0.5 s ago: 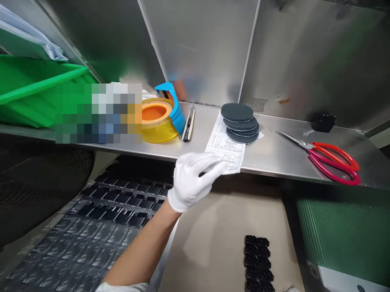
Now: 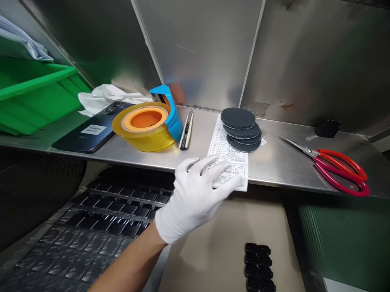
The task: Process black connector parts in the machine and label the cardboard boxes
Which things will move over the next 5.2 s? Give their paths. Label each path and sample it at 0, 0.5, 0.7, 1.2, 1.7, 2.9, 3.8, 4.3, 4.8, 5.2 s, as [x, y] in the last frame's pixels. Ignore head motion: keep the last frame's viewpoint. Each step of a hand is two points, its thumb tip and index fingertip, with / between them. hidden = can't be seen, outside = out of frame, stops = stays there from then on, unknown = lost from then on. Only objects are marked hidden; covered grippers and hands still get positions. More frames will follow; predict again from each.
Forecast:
left hand: [219, 183]/[239, 178] [228, 190]/[234, 164] [218, 251]/[223, 247] [228, 265]/[220, 277] [225, 250]/[224, 255] unknown

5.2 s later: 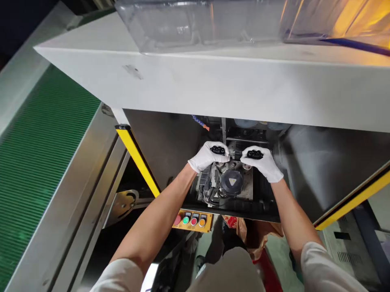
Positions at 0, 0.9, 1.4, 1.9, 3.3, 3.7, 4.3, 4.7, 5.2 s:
black plastic connector part: [218, 150] [217, 149] [208, 139] outside outside outside hidden hidden hidden
black plastic connector part: [255, 154] [254, 154] [270, 135] [182, 282] outside outside hidden hidden hidden
black plastic connector part: outside outside outside outside outside outside [215, 138] [217, 142] [220, 146]
black plastic connector part: outside outside outside outside outside [164, 286] [259, 147] [255, 148] [256, 149]
left hand: [232, 160]/[228, 155] [226, 159]/[228, 153] [223, 147]/[221, 141] outside outside outside [228, 137]/[224, 143] [231, 141]/[226, 147] [232, 146]/[228, 150]
right hand: [239, 159]/[242, 155] [241, 157]/[244, 154] [251, 141]/[255, 138] [179, 288]/[184, 283] outside unknown

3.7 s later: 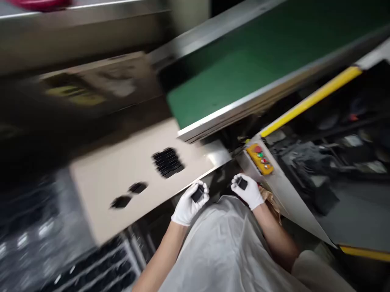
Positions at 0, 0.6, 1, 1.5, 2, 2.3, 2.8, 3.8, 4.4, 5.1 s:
black plastic connector part: [197, 193] [373, 132] [366, 135] [364, 139] [360, 141] [361, 141] [363, 140] [356, 142] [354, 139] [362, 139]
black plastic connector part: [254, 173] outside [387, 163] outside [386, 166] [385, 164] [386, 165] [375, 163] [374, 164] [382, 162]
left hand: [200, 186]/[201, 185] [388, 139]/[376, 140] [378, 144]/[364, 144] [373, 147]/[360, 146] [367, 149]/[355, 148] [369, 149]/[357, 148] [372, 149]/[357, 148] [378, 137]/[363, 147] [355, 147]/[358, 146] [362, 145]/[360, 146]

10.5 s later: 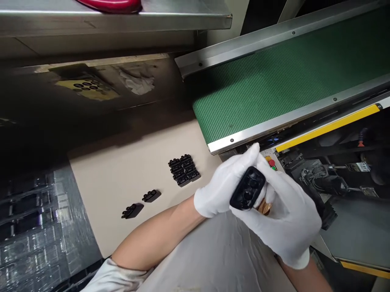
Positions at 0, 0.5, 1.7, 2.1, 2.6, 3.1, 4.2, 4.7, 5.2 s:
black plastic connector part: [247, 189] [244, 200] [176, 207] [187, 216] [195, 220] [200, 234] [343, 187] [313, 190] [274, 193]
left hand: [260, 141]/[269, 190] [254, 146]/[251, 188] [89, 229]/[176, 187] [189, 228]/[158, 212] [190, 227]/[170, 224] [207, 250]/[181, 240] [356, 196]/[372, 175] [328, 198]/[338, 177] [285, 197]/[292, 181]
right hand: [237, 190]/[250, 165] [227, 204]/[241, 172] [163, 221]/[153, 192] [204, 210]/[179, 200] [209, 209]/[191, 198] [221, 222]/[202, 228] unknown

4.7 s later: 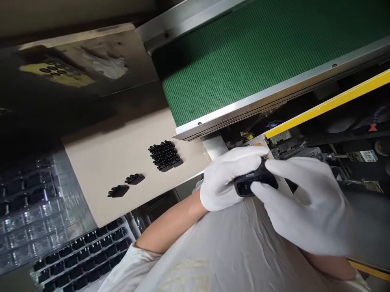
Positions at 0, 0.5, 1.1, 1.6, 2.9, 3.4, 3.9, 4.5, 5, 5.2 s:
black plastic connector part: [118, 191] [118, 191] [118, 191] [118, 191] [118, 191] [118, 191] [118, 191] [121, 188] [125, 221] [138, 223]
black plastic connector part: [255, 181] [208, 182] [263, 162] [360, 166] hidden [368, 156] hidden hidden hidden hidden
left hand: [267, 193]/[270, 166] [216, 188]/[198, 168] [274, 173]/[278, 159] outside/[378, 174] outside/[374, 168] [256, 173]/[249, 174] [160, 196]/[156, 192] [124, 192]/[119, 184] [130, 221]/[131, 217] [140, 227]/[144, 219]

